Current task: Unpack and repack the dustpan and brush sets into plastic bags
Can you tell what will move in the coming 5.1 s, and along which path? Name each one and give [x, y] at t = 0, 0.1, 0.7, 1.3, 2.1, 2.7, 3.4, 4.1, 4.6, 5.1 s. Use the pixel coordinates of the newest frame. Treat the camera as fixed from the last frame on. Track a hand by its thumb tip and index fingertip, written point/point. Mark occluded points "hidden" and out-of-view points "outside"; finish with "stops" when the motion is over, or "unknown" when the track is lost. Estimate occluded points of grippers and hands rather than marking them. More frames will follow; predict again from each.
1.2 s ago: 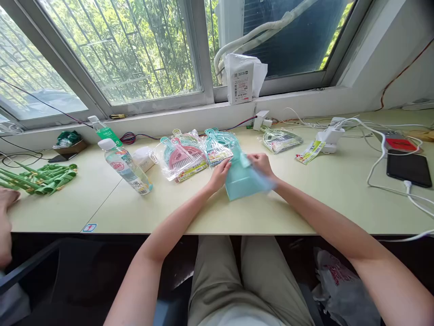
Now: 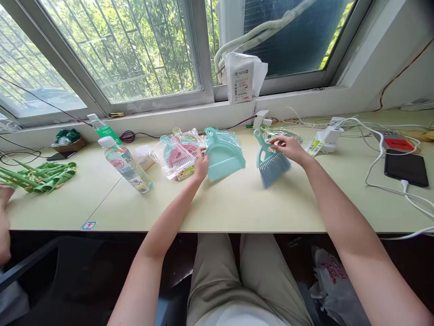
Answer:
teal dustpan: [223, 158] [225, 159] [243, 185] [241, 176] [224, 148] [231, 152] [232, 152] [226, 155] [225, 157] [231, 153]
teal hand brush: [270, 161] [258, 157] [241, 181] [240, 174] [223, 148] [229, 151] [231, 152] [226, 155] [227, 157] [231, 153]
colorful label card: [315, 147] [315, 147] [315, 147] [315, 147] [293, 141] [234, 159] [239, 158] [232, 160] stops
clear plastic bag: [178, 153] [178, 153] [178, 153] [178, 153] [178, 153] [178, 153] [178, 153] [174, 154] [189, 144] [216, 144]
left hand: [208, 154]/[208, 150] [213, 154]/[214, 150] [235, 167]/[229, 170] [233, 167]/[233, 168] [215, 152]/[212, 147] [230, 163]/[221, 149] [209, 149]/[197, 138] [186, 156]/[187, 150] [199, 152]/[206, 150] [227, 159]/[228, 157]
right hand: [269, 147]/[269, 145] [262, 146]/[262, 144] [240, 167]/[236, 155] [244, 155]/[242, 154] [290, 137]/[292, 138] [233, 161]/[240, 145] [236, 160]/[240, 159] [232, 164]/[234, 161] stops

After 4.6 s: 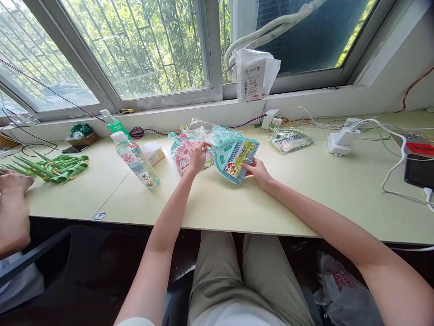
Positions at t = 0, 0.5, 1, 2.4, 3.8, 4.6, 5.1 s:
teal dustpan: [232, 156] [237, 150] hidden [227, 142] [238, 149] hidden [221, 140]
teal hand brush: [234, 156] [237, 150] hidden [225, 142] [238, 149] hidden [220, 140]
colorful label card: [241, 159] [244, 158] [251, 153] [231, 151] [239, 159] [242, 154] [227, 153]
clear plastic bag: [197, 141] [225, 141] [247, 136] [230, 146] [239, 154] [230, 146] [221, 143]
left hand: [206, 149]/[213, 148] [234, 157]/[236, 155] [239, 156]/[240, 152] [219, 155]/[219, 150] [233, 164]/[230, 158] [225, 153]/[220, 144] [194, 145]/[196, 144]
right hand: [239, 163]/[241, 160] [239, 161]/[241, 160] [246, 155]/[249, 156] [255, 155]/[250, 149] unknown

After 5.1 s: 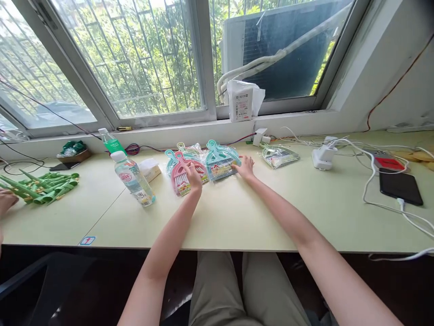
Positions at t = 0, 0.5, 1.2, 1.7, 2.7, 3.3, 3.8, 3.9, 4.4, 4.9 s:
green dustpan: [279, 156] [279, 154] [228, 157] [232, 160] [251, 157] [230, 168] [236, 181] [237, 182] [252, 196] [250, 208]
green hand brush: [279, 156] [279, 154] [227, 157] [231, 160] [249, 157] [229, 169] [233, 178] [235, 179] [268, 179] [285, 179]
colorful label card: [283, 160] [264, 162] [234, 166] [237, 170] [255, 166] [268, 159] [328, 181] stops
clear plastic bag: [280, 157] [279, 155] [229, 160] [231, 163] [183, 159] stops
left hand: [192, 162]/[193, 161] [198, 163]/[203, 165] [221, 170]/[219, 170] [223, 171]/[223, 162] [167, 166]/[146, 164] [212, 162]/[215, 159] [224, 165]/[229, 163] [228, 168]/[232, 165] [240, 182]/[243, 179] [237, 189]/[235, 191]
right hand: [230, 162]/[237, 157] [275, 164]/[275, 163] [228, 182]/[223, 181] [245, 165]/[248, 164] [259, 160]/[263, 160] [269, 157]/[268, 158] [240, 166]/[239, 166] [233, 171]/[234, 173] unknown

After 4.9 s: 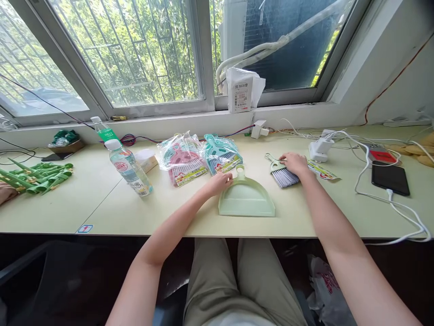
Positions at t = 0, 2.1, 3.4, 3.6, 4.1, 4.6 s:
green dustpan: [245, 197] [232, 163] [229, 162] [227, 161] [228, 160] [226, 155]
green hand brush: [281, 171] [231, 162] [227, 163] [225, 162] [227, 160] [224, 155]
colorful label card: [323, 170] [323, 170] [262, 177] [243, 171] [234, 168] [231, 163]
left hand: [233, 180]/[232, 183] [224, 162]/[224, 158] [222, 161]/[220, 158] [223, 160]/[222, 158] [227, 168]/[216, 153] [224, 162]/[212, 148]

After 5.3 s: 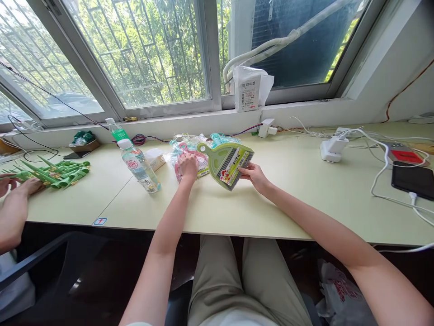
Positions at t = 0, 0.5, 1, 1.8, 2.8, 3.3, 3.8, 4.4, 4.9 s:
green dustpan: [229, 162] [229, 164] [238, 156] [234, 159] [227, 166] [233, 160] [241, 149] [238, 149] [240, 152]
green hand brush: [229, 162] [229, 163] [236, 156] [233, 159] [226, 165] [231, 159] [239, 148] [235, 149] [238, 151]
colorful label card: [235, 167] [236, 168] [243, 159] [239, 162] [230, 169] [235, 166] [245, 157] [241, 159] [244, 162]
clear plastic bag: [186, 152] [192, 150] [193, 141] [213, 142] [214, 150] [221, 143] [241, 141] [237, 141] [241, 144]
left hand: [195, 160]/[198, 160] [196, 155]/[201, 152] [199, 149]/[204, 144] [212, 155]/[217, 148] [220, 155]/[224, 148] [221, 153]/[215, 145] [236, 160]/[235, 157] [235, 164]/[227, 149] [235, 166]/[229, 150]
right hand: [236, 168]/[237, 165] [238, 168]/[239, 166] [245, 161]/[246, 159] [243, 162]/[243, 160] [234, 170]/[233, 167] [237, 167]/[237, 165] [246, 160]/[247, 159] [246, 158]/[247, 158] [255, 153]/[256, 156]

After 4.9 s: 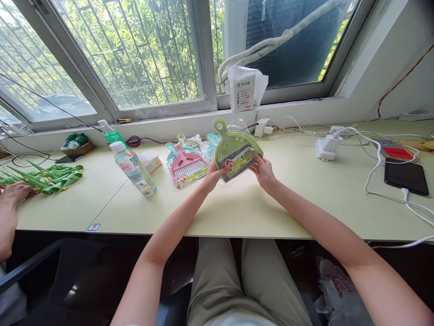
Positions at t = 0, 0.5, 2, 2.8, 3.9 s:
colorful label card: [240, 163] [235, 159] [244, 157] [241, 160] [231, 164]
clear plastic bag: [237, 145] [231, 145] [241, 148] [237, 153] [231, 160]
left hand: [231, 167]/[225, 150] [229, 164]/[222, 148] [232, 167]/[232, 157] [233, 168]/[228, 157] [220, 164]/[218, 162]
right hand: [251, 153]/[252, 156] [242, 160]/[246, 154] [242, 163]/[253, 156] [240, 164]/[248, 159] [251, 157]/[251, 161]

